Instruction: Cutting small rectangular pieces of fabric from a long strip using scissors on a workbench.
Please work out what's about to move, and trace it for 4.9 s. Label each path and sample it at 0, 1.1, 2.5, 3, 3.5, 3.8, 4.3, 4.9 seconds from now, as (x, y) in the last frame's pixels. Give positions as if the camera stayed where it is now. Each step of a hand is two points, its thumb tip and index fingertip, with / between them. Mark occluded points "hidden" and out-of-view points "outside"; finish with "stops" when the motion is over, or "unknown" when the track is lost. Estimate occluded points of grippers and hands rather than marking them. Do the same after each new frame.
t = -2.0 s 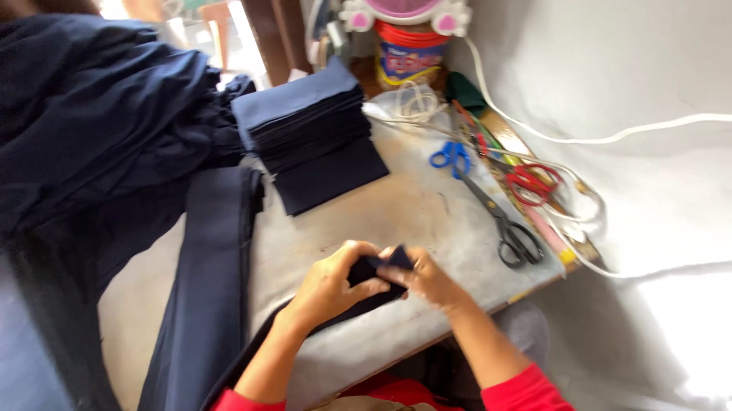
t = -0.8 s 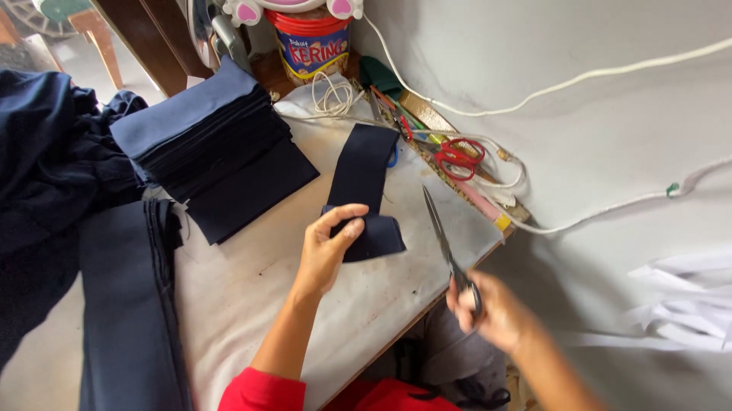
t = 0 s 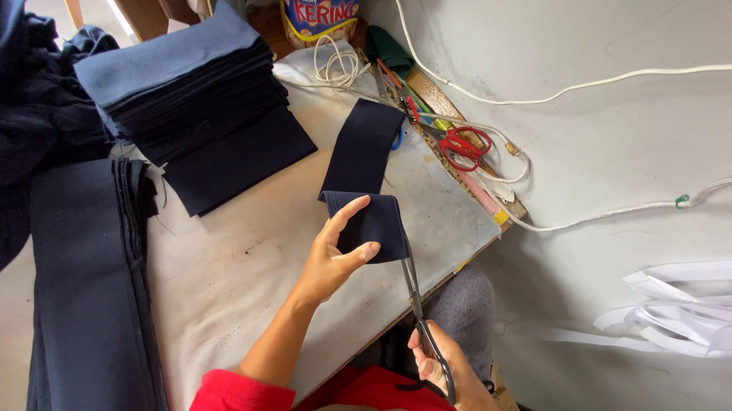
large black tailor's scissors: (417, 311) (422, 312) (423, 300) (421, 297) (412, 300) (419, 301) (419, 300) (421, 294)
navy fabric strip: (361, 188) (364, 191) (373, 192) (372, 191) (366, 193) (372, 194) (377, 198) (381, 203)
left hand: (376, 244)/(368, 199) (383, 252)/(376, 208) (391, 263)/(385, 213) (390, 262)/(384, 212) (375, 245)/(376, 213) (381, 259)/(369, 202) (380, 260)/(370, 199) (387, 267)/(378, 205)
right hand: (414, 357)/(413, 350) (424, 355)/(412, 350) (427, 345)/(417, 347) (413, 338)/(418, 350) (411, 347)/(418, 357) (423, 342)/(412, 349) (441, 347)/(415, 350) (419, 335)/(418, 345)

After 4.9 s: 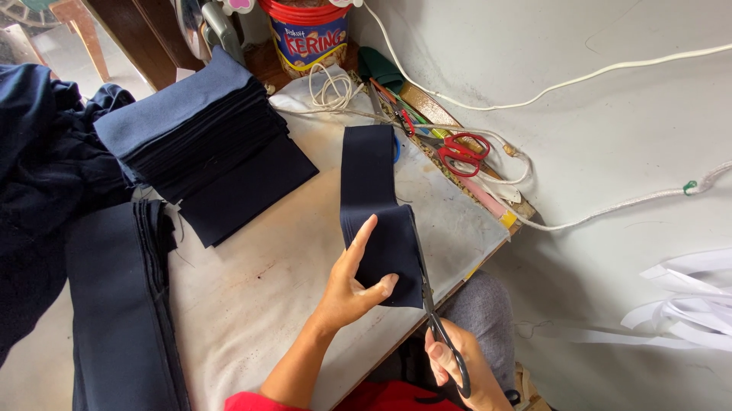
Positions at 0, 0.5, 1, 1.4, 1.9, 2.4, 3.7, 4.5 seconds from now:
large black tailor's scissors: (429, 303) (428, 305) (431, 302) (431, 302) (428, 304) (432, 304) (418, 291) (410, 244)
navy fabric strip: (376, 217) (373, 208) (381, 217) (381, 215) (382, 217) (388, 224) (375, 241) (371, 201)
left hand: (388, 279)/(374, 219) (386, 265)/(370, 222) (395, 283)/(383, 222) (394, 283)/(382, 222) (393, 281)/(384, 226) (395, 287)/(385, 223) (374, 272)/(358, 211) (380, 221)/(362, 171)
right hand: (426, 344)/(429, 354) (421, 342)/(435, 360) (436, 340)/(424, 349) (424, 336)/(428, 355) (432, 340)/(420, 348) (429, 337)/(426, 354) (407, 313)/(422, 334) (419, 285)/(402, 293)

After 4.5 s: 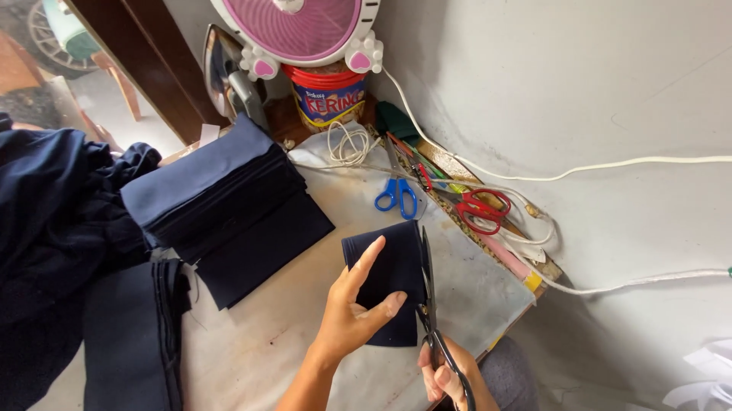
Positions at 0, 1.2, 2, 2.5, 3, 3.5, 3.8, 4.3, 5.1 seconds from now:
large black tailor's scissors: (429, 316) (428, 332) (436, 340) (434, 341) (446, 341) (446, 340) (437, 339) (444, 342) (443, 343)
navy fabric strip: (389, 274) (389, 290) (393, 282) (393, 284) (407, 287) (408, 290) (400, 290) (408, 285) (409, 273)
left hand: (399, 296)/(380, 243) (384, 282)/(383, 259) (380, 308)/(384, 245) (380, 310)/(385, 246) (392, 329)/(401, 253) (394, 330)/(401, 254) (395, 302)/(391, 256) (401, 326)/(399, 252) (399, 319)/(392, 249)
right hand: (440, 369)/(420, 368) (422, 366)/(431, 390) (433, 387)/(431, 401) (420, 380)/(432, 401) (447, 384)/(433, 388) (430, 374)/(440, 402) (424, 380)/(438, 401) (442, 384)/(431, 392) (443, 394)/(426, 390)

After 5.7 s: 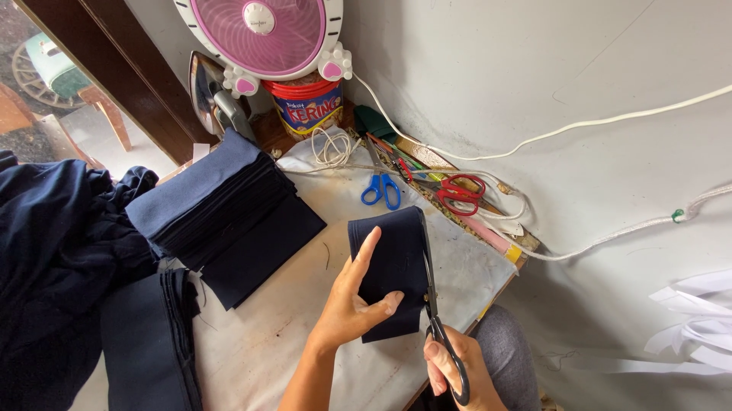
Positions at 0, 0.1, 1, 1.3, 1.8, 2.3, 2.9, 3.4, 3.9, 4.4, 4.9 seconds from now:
large black tailor's scissors: (432, 305) (431, 305) (438, 306) (438, 306) (447, 299) (439, 283) (425, 236) stops
navy fabric strip: (395, 265) (392, 265) (397, 272) (398, 272) (407, 283) (386, 277) (324, 248) (385, 311) (359, 271) (380, 258) (373, 268)
thin navy fabric trimming: hidden hidden hidden hidden hidden (414, 258) (414, 258) (414, 258) (404, 270) (409, 323) (405, 351)
left hand: (393, 296)/(378, 232) (391, 294)/(376, 231) (392, 300)/(381, 233) (392, 301)/(381, 233) (398, 312)/(396, 245) (384, 292)/(368, 235) (320, 264)/(264, 219) (376, 290)/(389, 260) (341, 255)/(352, 251) (365, 259)/(380, 253) (356, 251)/(371, 245)
right hand: (423, 342)/(429, 365) (422, 342)/(434, 367) (428, 345)/(429, 357) (423, 341)/(440, 370) (444, 336)/(432, 347) (431, 300)/(432, 317) (408, 325)/(404, 310) (429, 290)/(419, 286) (421, 273)/(413, 263) (400, 303)/(396, 280) (421, 321)/(419, 322)

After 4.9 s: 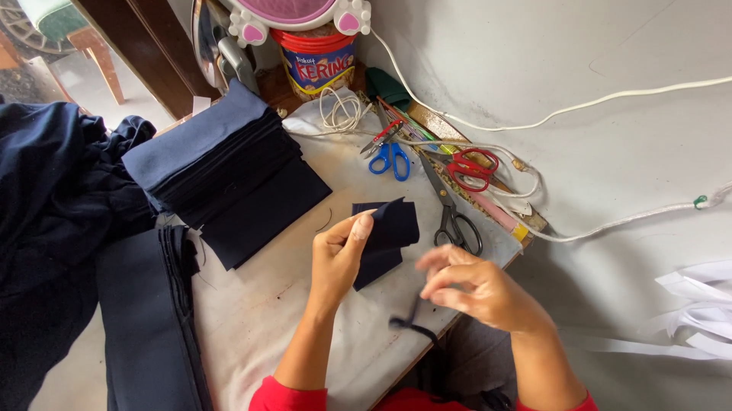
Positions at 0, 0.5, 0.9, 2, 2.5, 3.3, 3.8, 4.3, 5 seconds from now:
navy fabric strip: (383, 237) (380, 239) (421, 253) (419, 272) (420, 279) (426, 290) (371, 249) (337, 252) (328, 244)
left hand: (368, 219)/(381, 215) (362, 215)/(382, 215) (414, 249)/(424, 242) (401, 258)/(428, 230) (416, 262)/(429, 241) (423, 288)/(431, 269) (337, 210)/(339, 202) (291, 213)/(291, 207) (271, 209)/(273, 206)
right hand: (429, 294)/(427, 294) (439, 402)/outside (437, 261)/(434, 247) (425, 247)/(437, 248) (435, 254)/(443, 254) (441, 276)/(455, 275) (400, 259)/(399, 258) (377, 272)/(389, 274) (384, 287)/(388, 272)

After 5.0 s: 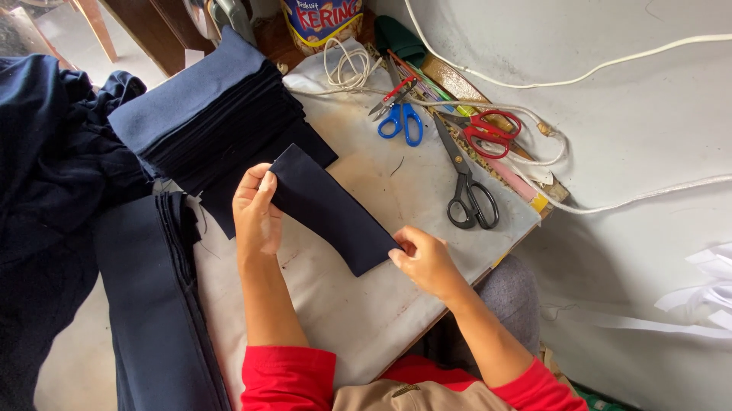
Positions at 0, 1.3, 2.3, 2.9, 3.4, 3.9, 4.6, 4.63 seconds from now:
large black tailor's scissors: (463, 172) (480, 213) (457, 261) (455, 264) (462, 189) (456, 172) stops
navy fabric strip: (333, 210) (364, 209) (366, 212) (368, 212) (373, 208) (380, 227) (262, 179) (261, 179)
left hand: (272, 173)/(273, 169) (417, 215)/(413, 205) (417, 237)/(428, 231) (425, 238)/(428, 237) (424, 232)/(426, 220) (379, 239)/(365, 211) (216, 202)/(199, 198) (204, 205)/(188, 201)
right hand: (391, 256)/(396, 240) (478, 250)/(483, 244) (446, 322)/(473, 295) (445, 323)/(477, 308) (467, 232)/(477, 213) (398, 215)/(396, 218) (307, 146)/(318, 117) (308, 148)/(319, 116)

